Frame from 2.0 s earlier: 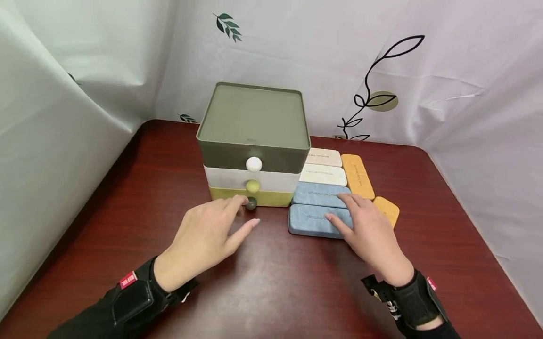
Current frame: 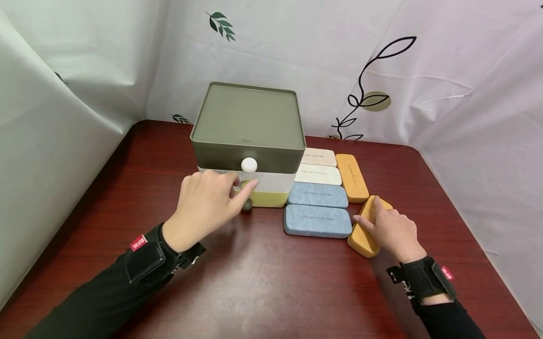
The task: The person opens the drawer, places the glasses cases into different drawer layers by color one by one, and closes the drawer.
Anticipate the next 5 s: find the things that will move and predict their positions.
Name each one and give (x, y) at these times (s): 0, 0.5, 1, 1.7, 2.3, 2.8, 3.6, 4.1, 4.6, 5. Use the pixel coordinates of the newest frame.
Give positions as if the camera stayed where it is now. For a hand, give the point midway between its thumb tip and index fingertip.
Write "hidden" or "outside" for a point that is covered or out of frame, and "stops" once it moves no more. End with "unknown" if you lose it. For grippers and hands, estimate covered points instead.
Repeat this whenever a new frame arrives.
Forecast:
left hand: (238, 191) (242, 183) (241, 179) stops

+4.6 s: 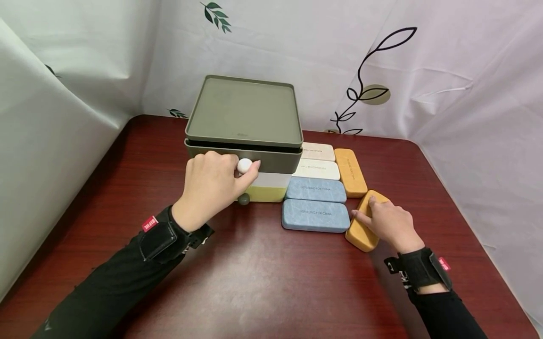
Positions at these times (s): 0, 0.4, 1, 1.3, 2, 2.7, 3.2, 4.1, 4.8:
right hand: (361, 209) (362, 209) (362, 217) (362, 217) (363, 217) (365, 212) (367, 210) (369, 212) (376, 204)

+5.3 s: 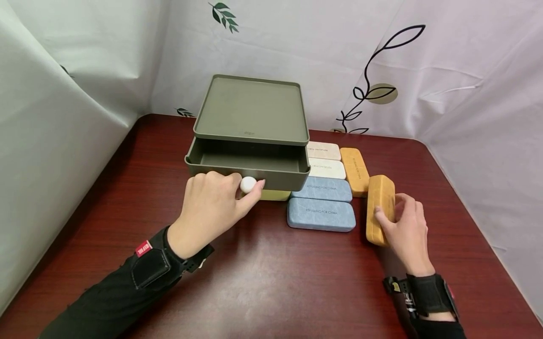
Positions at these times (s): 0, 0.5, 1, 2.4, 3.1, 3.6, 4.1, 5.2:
olive green drawer with white knob: (249, 165) (248, 165) hidden (248, 167) (248, 169) (248, 170) (247, 173) (245, 176)
orange glasses case: (380, 210) (378, 200) (372, 192) (346, 190) (345, 187) (344, 186) (341, 186) (337, 189)
right hand: (388, 204) (390, 195) (382, 187) (342, 198) (340, 194) (340, 192) (337, 193) (333, 194)

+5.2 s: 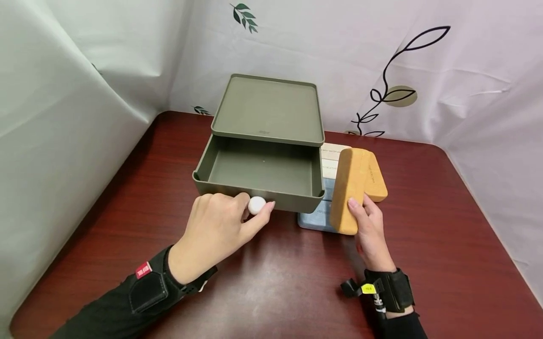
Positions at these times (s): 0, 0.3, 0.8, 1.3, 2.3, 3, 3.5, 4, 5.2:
olive green drawer with white knob: (260, 175) (259, 176) (260, 178) (259, 180) (258, 183) (258, 186) (258, 188) (256, 191) (257, 196)
left hand: (248, 217) (247, 220) (248, 225) (248, 227) (247, 235) (247, 241) (245, 247) (243, 252) (243, 262)

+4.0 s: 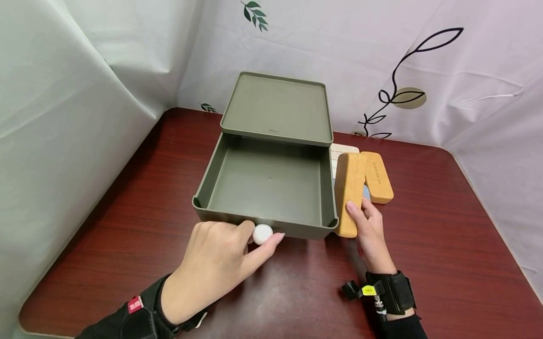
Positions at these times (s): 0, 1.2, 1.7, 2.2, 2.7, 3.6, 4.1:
orange glasses case: (350, 195) (350, 194) (363, 186) (367, 161) (344, 148) (304, 134) (285, 137)
left hand: (253, 250) (253, 260) stops
right hand: (346, 200) (346, 200) (358, 193) (365, 167) (345, 155) (307, 145) (289, 148)

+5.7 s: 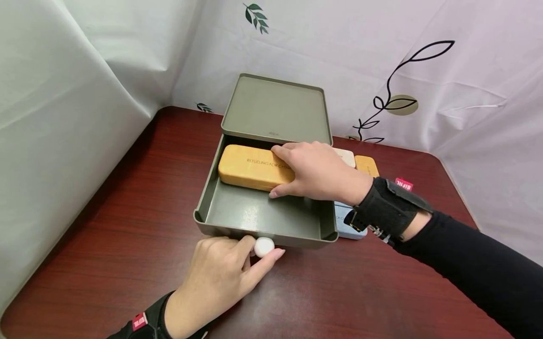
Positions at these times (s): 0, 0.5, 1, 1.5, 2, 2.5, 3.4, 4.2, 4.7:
right hand: (268, 176) (269, 172) (269, 169) (269, 171) (270, 170) (277, 172) (287, 175) (308, 168) (330, 160)

